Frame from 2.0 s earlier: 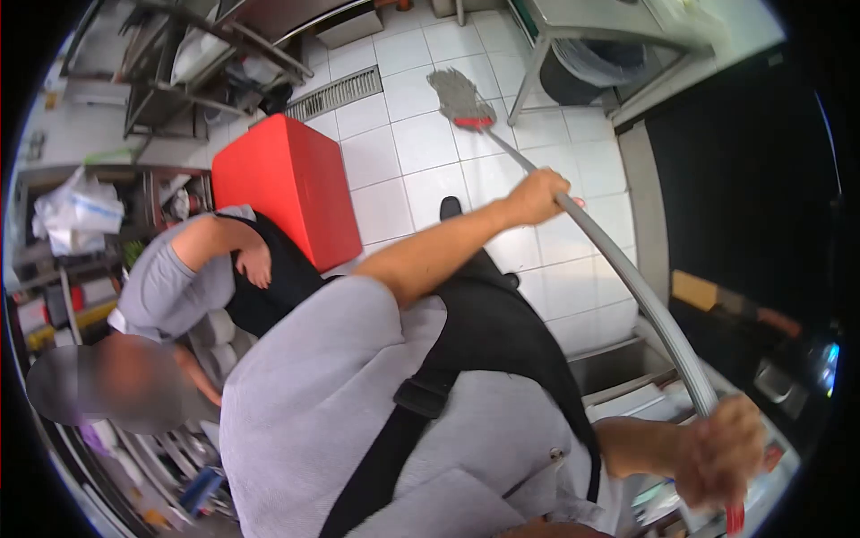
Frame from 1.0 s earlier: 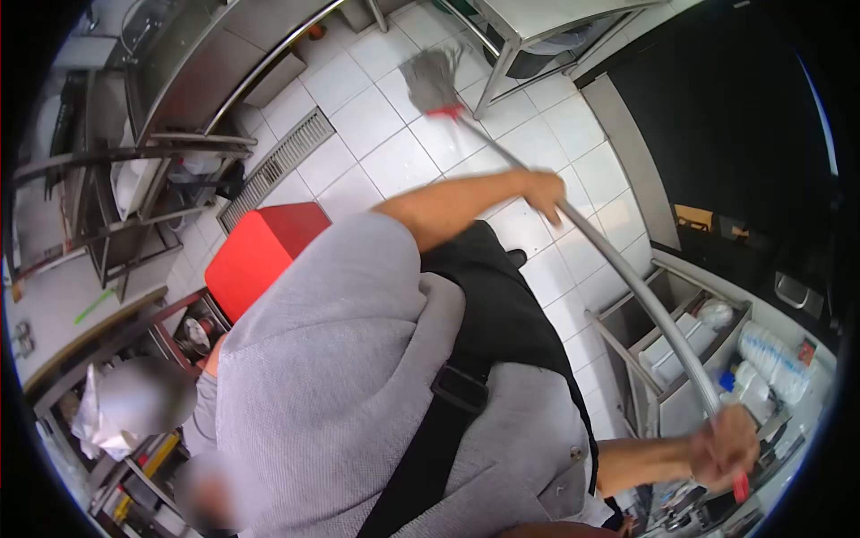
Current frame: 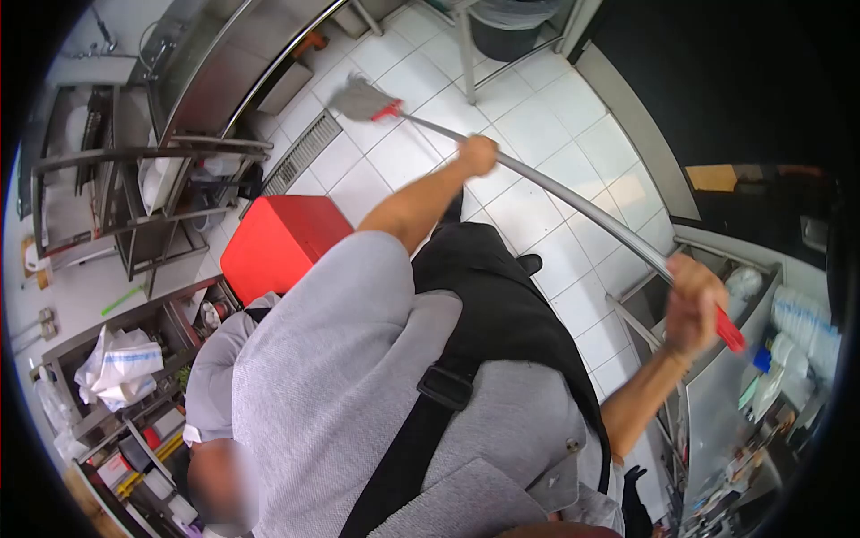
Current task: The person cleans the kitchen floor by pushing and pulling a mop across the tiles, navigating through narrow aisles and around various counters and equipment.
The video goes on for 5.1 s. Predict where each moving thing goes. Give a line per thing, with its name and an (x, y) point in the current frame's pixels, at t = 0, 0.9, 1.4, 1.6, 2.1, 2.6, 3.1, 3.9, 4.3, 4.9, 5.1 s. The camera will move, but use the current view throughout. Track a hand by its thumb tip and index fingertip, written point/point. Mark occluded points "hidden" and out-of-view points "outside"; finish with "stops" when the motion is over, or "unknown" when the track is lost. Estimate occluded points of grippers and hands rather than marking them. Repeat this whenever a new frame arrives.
string mop with gray handle and red fittings: (508, 161) (647, 219) (723, 329) (726, 299) (709, 196) (721, 376) (707, 231) (651, 375) (652, 325) (601, 194) (608, 275)
left hand: (489, 158)/(493, 155) (605, 189)/(597, 177) (688, 338)/(683, 323) (692, 308)/(689, 298) (661, 178)/(661, 179) (680, 363)/(680, 357) (657, 238)/(658, 231) (612, 347)/(615, 343) (611, 326)/(615, 319) (558, 188)/(551, 180) (565, 249)/(559, 240)
right hand: (709, 296)/(695, 308) (720, 388)/(715, 385) unknown

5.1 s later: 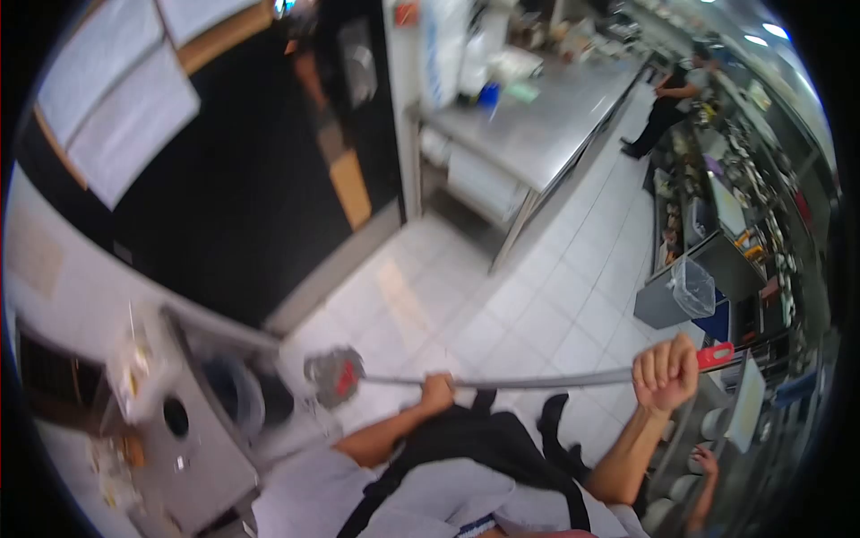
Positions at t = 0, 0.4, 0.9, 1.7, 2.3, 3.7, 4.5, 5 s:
string mop with gray handle and red fittings: (465, 383) (558, 300) (577, 349) (585, 325) (570, 320) (601, 334) (429, 425) (558, 433)
left hand: (455, 380)/(449, 385) (534, 291)/(521, 295) (550, 349)/(534, 351) (558, 326)/(549, 323) (546, 316)/(532, 317) (578, 335)/(568, 331) (446, 422)/(433, 422) (547, 424)/(544, 417)
right hand: (697, 355)/(678, 376) (656, 347)/(654, 355) (773, 305)/(759, 326) (786, 303)/(773, 320) (768, 306)/(759, 316) (780, 367)/(768, 376) (696, 373)/(675, 379) unknown

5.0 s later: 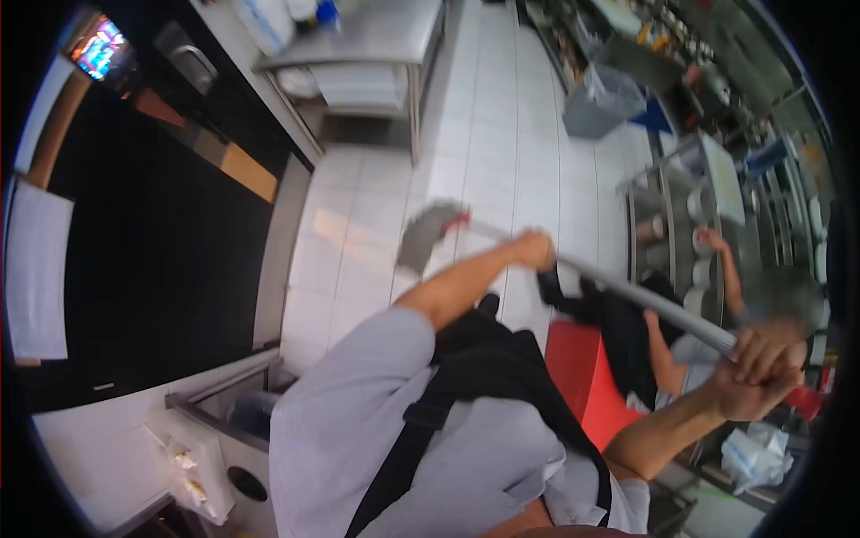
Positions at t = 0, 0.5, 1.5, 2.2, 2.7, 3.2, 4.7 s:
string mop with gray handle and red fittings: (564, 260) (562, 273) (607, 378) (611, 379) (611, 388) (606, 420) (555, 260)
left hand: (547, 263)/(540, 258) (534, 269)/(550, 251) (582, 354)/(589, 348) (599, 356)/(587, 352) (598, 363)/(586, 359) (582, 403)/(580, 388) (544, 255)/(540, 257)
right hand: (795, 380)/(768, 374) (617, 377)/(615, 371) (627, 478)/(621, 483) (637, 477)/(623, 478) (640, 476)/(636, 477) (649, 533)/(645, 535) (776, 374)/(748, 382)

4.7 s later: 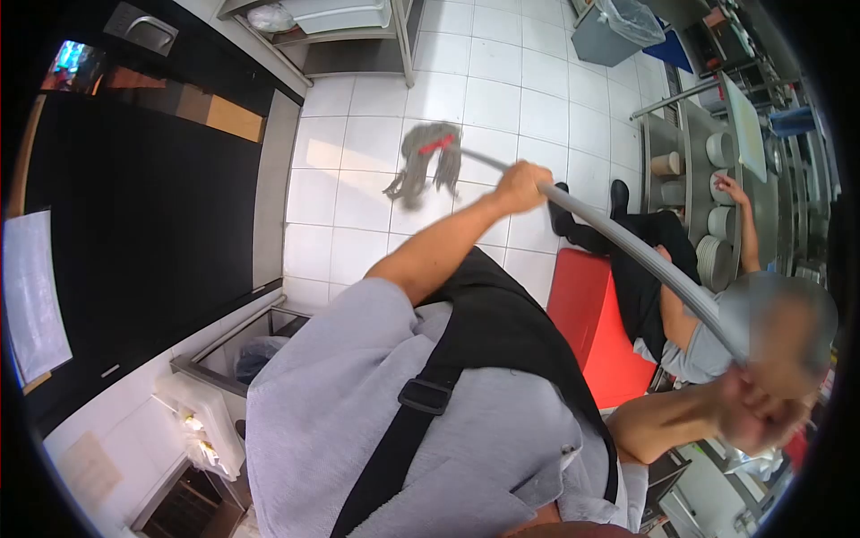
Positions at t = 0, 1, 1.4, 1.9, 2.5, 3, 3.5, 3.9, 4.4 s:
string mop with gray handle and red fittings: (556, 195) (584, 47) (658, 36) outside outside outside (706, 142) (698, 134) (698, 114)
left hand: (548, 184)/(542, 186) (556, 68)/(552, 57) (628, 68)/(613, 68) outside (646, 41)/(641, 43) (573, 26)/(572, 26) (660, 186)/(657, 181) (660, 167)/(663, 161) (667, 143)/(662, 136)
right hand: (796, 411)/(767, 409) (687, 93)/(678, 95) unknown

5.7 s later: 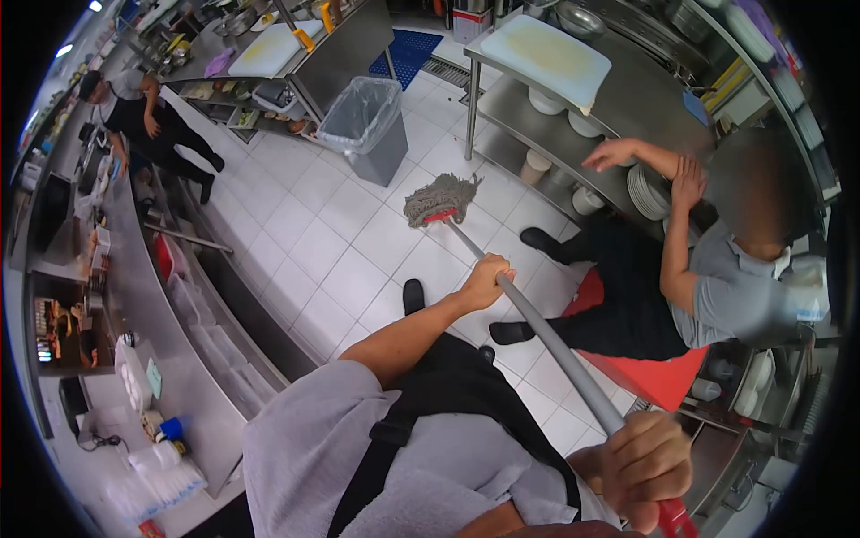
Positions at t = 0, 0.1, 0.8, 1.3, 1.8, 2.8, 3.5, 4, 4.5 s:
string mop with gray handle and red fittings: (509, 289) (484, 240) (431, 125) (493, 153) (509, 196) (491, 430) (293, 272) (265, 288) (272, 230)
left hand: (513, 272)/(500, 276) (496, 237)/(486, 241) (448, 147)/(450, 131) (528, 195)/(515, 191) (529, 236)/(525, 232) (509, 418)/(499, 403) (357, 247)/(351, 256) (341, 272)/(340, 279) (335, 231)/(330, 225)
right hand: (638, 526)/(632, 488) (572, 425)/(577, 409) (415, 154)/(424, 155) (558, 137)/(597, 208) (634, 323)/(600, 339) unknown

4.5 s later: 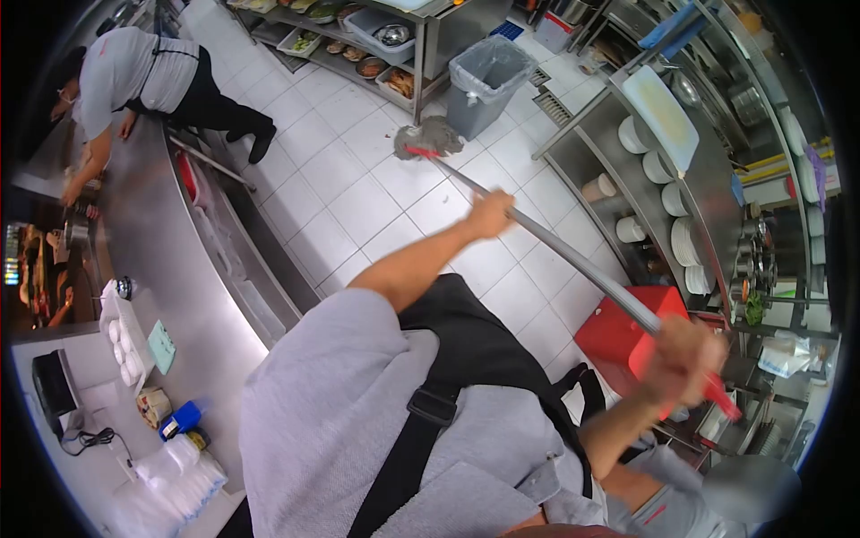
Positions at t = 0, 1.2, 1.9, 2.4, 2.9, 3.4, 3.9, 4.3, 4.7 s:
string mop with gray handle and red fittings: (520, 218) (578, 163) (422, 65) (387, 64) (535, 132) (634, 208) (421, 85) (371, 69) (305, 98)
left hand: (511, 221)/(507, 213) (558, 170)/(541, 174) (423, 87)/(415, 83) (378, 82)/(380, 70) (528, 157)/(519, 153) (616, 240)/(604, 238) (422, 113)/(413, 108) (395, 96)/(391, 105) (330, 139)/(332, 137)
right hand: (704, 362)/(690, 366) (719, 200)/(709, 215) (491, 48)/(489, 57) (417, 63)/(420, 63) (741, 168)/(725, 172) unknown

